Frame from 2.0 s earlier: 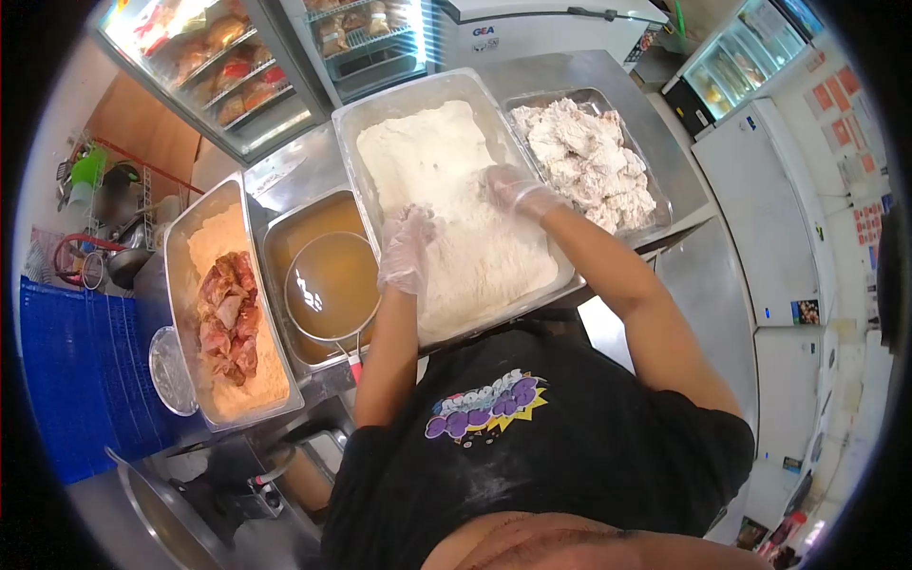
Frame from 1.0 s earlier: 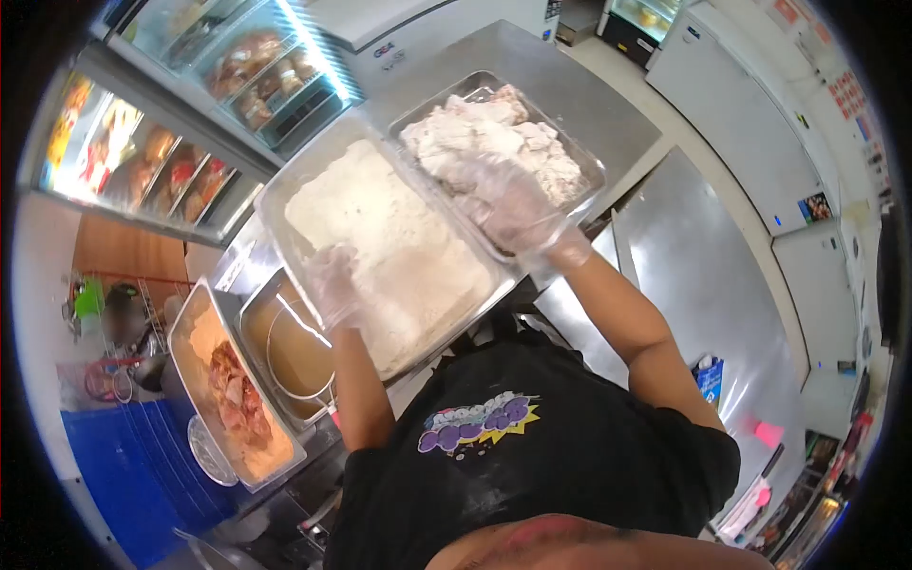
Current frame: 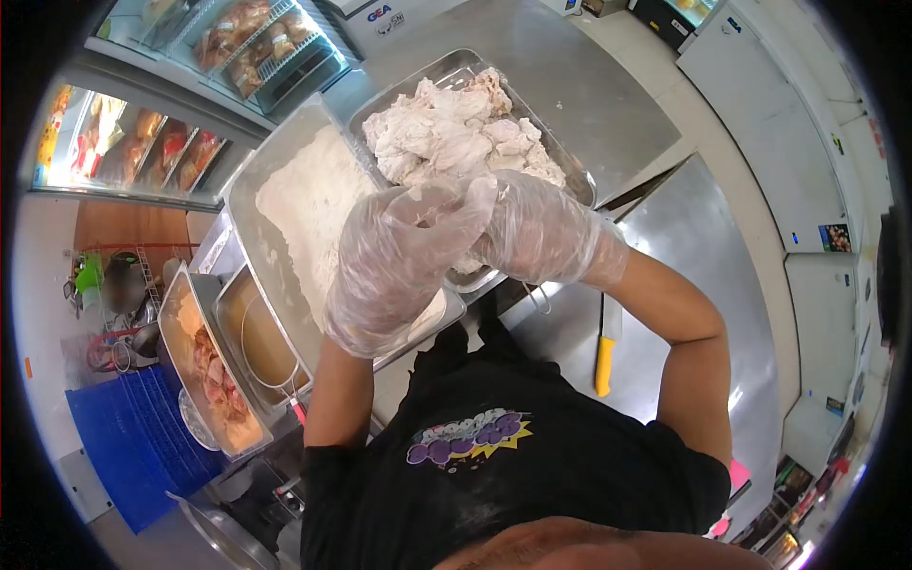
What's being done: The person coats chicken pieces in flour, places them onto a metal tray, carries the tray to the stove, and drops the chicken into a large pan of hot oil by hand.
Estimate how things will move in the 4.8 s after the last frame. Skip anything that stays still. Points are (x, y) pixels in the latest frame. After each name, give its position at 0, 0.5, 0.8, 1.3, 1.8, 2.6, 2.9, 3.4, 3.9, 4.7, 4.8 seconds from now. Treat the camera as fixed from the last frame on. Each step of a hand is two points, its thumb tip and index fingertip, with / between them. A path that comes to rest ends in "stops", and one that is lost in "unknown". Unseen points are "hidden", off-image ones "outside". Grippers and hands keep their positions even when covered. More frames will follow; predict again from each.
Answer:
rectangular metal tray: (467, 154) (467, 154) (467, 154) (467, 154) (467, 154) (467, 154) (467, 154) (467, 154) (473, 166) (490, 279) (495, 252)
left hand: (449, 233)/(486, 201) (411, 222)/(434, 196) (432, 230)/(440, 198) (446, 242)/(459, 218) (443, 249)/(456, 227) (385, 227)/(380, 204) (383, 231)/(378, 211) (352, 154)/(358, 139) (399, 93)/(398, 91) (330, 345)/(345, 337) (355, 343)/(373, 340)
right hand: (479, 241)/(456, 222) (493, 232)/(445, 214) (503, 245)/(455, 225) (490, 276)/(471, 266) (495, 283)/(461, 267) (577, 147)/(539, 128) (575, 153)/(546, 131) (545, 173)/(550, 155) (565, 226)/(551, 233) (690, 177)/(676, 169) (671, 122)/(648, 112)

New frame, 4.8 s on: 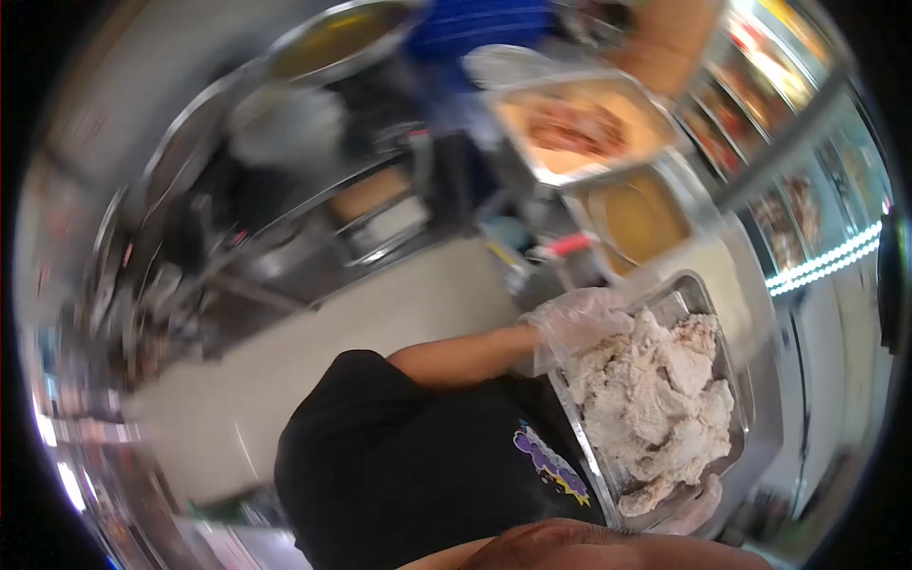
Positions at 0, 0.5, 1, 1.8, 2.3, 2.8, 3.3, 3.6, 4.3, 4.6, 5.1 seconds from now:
rectangular metal tray: (653, 399) (592, 429) (561, 419) (540, 418) (535, 407) (528, 398) stops
handful of floured chicken: hidden hidden hidden hidden hidden hidden hidden hidden (529, 450) (532, 459) (532, 471)
left hand: (630, 324)/(615, 328) (506, 447)/(496, 437) (528, 502)/(535, 503) (492, 496)/(499, 497) (490, 482)/(493, 484) (480, 475)/(485, 476) (477, 475)/(481, 474) (480, 477)/(484, 476) (549, 455)/(527, 450) (534, 470)/(518, 456) (544, 486)/(524, 455)
right hand: (716, 478)/(712, 468) (701, 370)/(698, 374) (577, 334)/(571, 326) (590, 340)/(587, 340) (683, 357)/(667, 362) (690, 340)/(674, 356) (688, 346)/(679, 353) (678, 340)/(672, 344) (563, 445)/(551, 440) (559, 426)/(546, 418) (570, 424)/(554, 411)

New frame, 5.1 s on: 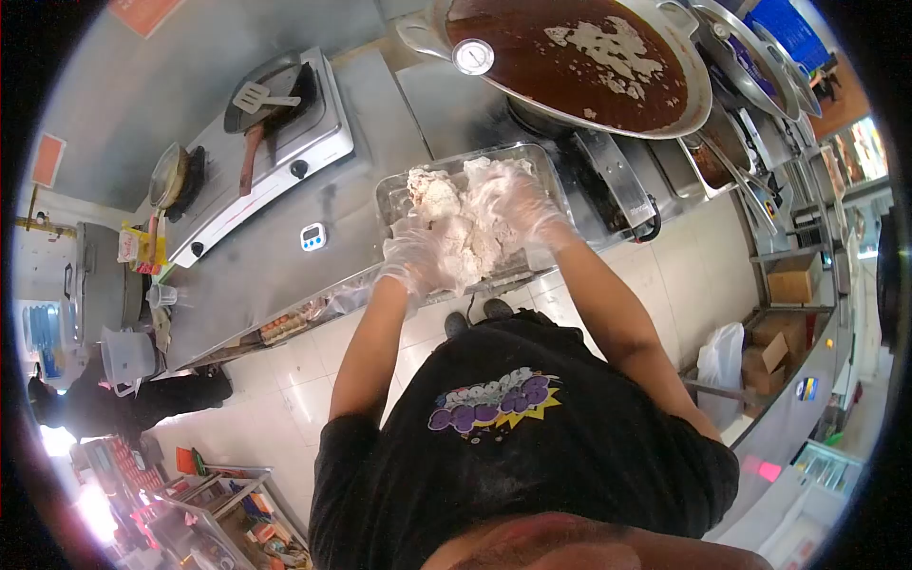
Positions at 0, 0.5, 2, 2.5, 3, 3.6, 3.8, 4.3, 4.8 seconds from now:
handful of floured chicken: (442, 239) (445, 236) (595, 98) hidden hidden hidden hidden hidden hidden
handful of floured chicken: (493, 185) (509, 202) (639, 102) hidden hidden hidden hidden hidden hidden
handful of floured chicken: hidden hidden hidden hidden (482, 175) (483, 182) (476, 181) (487, 171) (513, 185)
left hand: (448, 271)/(440, 212) (438, 254)/(445, 222) (602, 104)/(590, 86) (430, 26)/(440, 4) (469, 227)/(460, 205) (453, 238)/(444, 213) (472, 245)/(455, 213) (474, 244)/(451, 209) (465, 229)/(436, 201)
right hand: (494, 199)/(483, 179) (509, 212)/(513, 198) (646, 91)/(638, 79) (621, 119)/(604, 72) (477, 206)/(465, 178) (482, 208)/(481, 195) (470, 209)/(470, 192) (493, 192)/(486, 171) (501, 216)/(500, 204)

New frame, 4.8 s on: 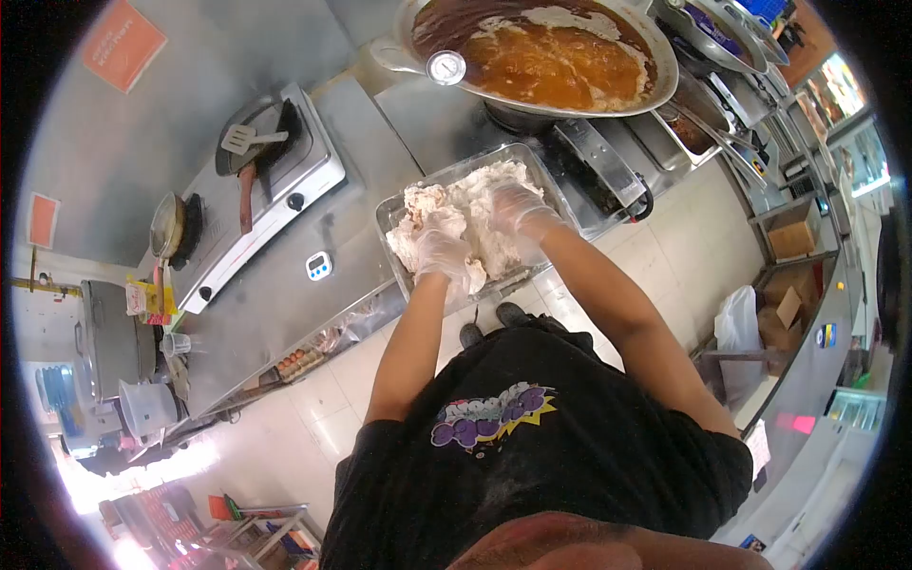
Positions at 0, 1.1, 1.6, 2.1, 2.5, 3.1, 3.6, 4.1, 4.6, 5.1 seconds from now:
handful of floured chicken: (446, 222) outside (522, 10) hidden hidden hidden hidden hidden hidden hidden
handful of floured chicken: (504, 185) (595, 1) (580, 27) hidden hidden hidden hidden hidden hidden hidden
handful of floured chicken: hidden hidden hidden hidden (487, 181) (491, 185) (495, 188) (487, 182) (512, 92) (532, 7)
clump of reddish floured chicken: (425, 201) (425, 201) (425, 201) (425, 201) (425, 201) (430, 194) (417, 216) (416, 224) (413, 215) (419, 214)
left hand: (465, 235)/(433, 214) outside (542, 40)/(541, 25) (391, 129)/(378, 107) (442, 228)/(393, 213) (458, 193)/(413, 192) (443, 213)/(422, 216) (441, 220)/(423, 210) (430, 224)/(424, 206) (434, 215)/(424, 205)
right hand: (498, 217)/(495, 206) outside (582, 27)/(576, 24) (489, 151)/(469, 135) (499, 193)/(492, 171) (489, 196)/(492, 188) (493, 197)/(492, 182) (495, 189)/(493, 180) (508, 114)/(497, 104) (546, 15)/(547, 9)

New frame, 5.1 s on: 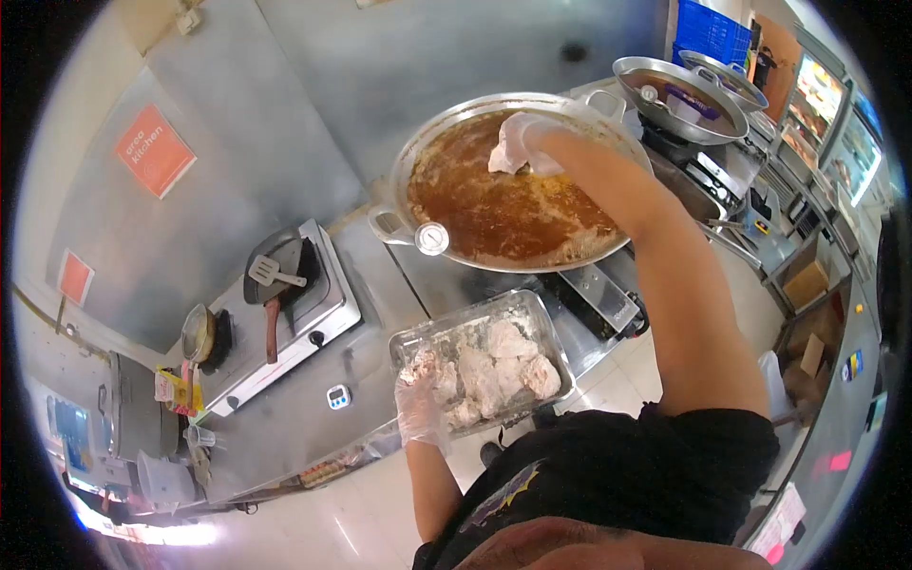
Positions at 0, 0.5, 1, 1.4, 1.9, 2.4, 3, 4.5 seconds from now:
clump of reddish floured chicken: (420, 366) (416, 380) (436, 374) (436, 363) (428, 374) (420, 382) (410, 387) (396, 391)
handful of floured chicken: hidden hidden (482, 374) (479, 363) (481, 359) (476, 363) (443, 301) hidden
left hand: (432, 368)/(424, 358) (430, 381)/(420, 370) (448, 376)/(438, 361) (437, 378)/(437, 365) (426, 378)/(426, 364) (427, 394)/(417, 373) (410, 391)/(410, 377) (403, 396)/(398, 389)
right hand: (520, 161)/(523, 152) (476, 356)/(445, 328) (493, 385)/(461, 359) (497, 387)/(472, 357) (494, 380)/(481, 363) (484, 372)/(468, 347) (453, 333)/(432, 295) (506, 372)/(501, 359)

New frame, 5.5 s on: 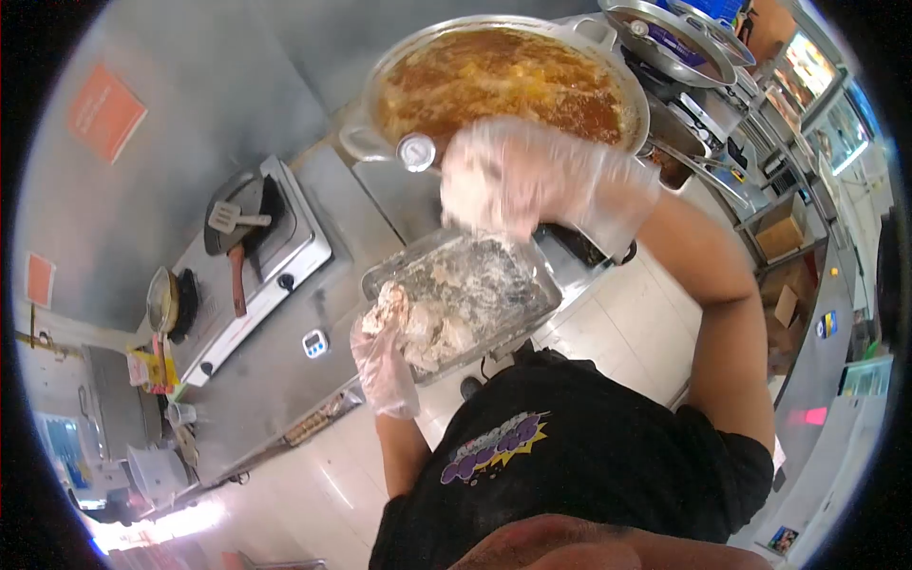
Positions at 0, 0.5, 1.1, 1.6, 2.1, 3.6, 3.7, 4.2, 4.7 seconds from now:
clump of reddish floured chicken: (386, 306) (442, 135) (578, 52) (540, 64) hidden hidden hidden hidden hidden
handful of floured chicken: (473, 197) (525, 72) hidden hidden hidden hidden hidden hidden hidden
floured chicken piece: (445, 342) (445, 342) (445, 342) (445, 342) (445, 342) (446, 315) (448, 311) (464, 299) (476, 52)
left hand: (394, 317)/(382, 303) (451, 157)/(423, 104) (589, 43)/(581, 34) (534, 68)/(528, 52) unknown
right hand: (469, 202)/(464, 189) (527, 36)/(513, 31) (583, 59)/(575, 36) (541, 62)/(531, 45) unknown

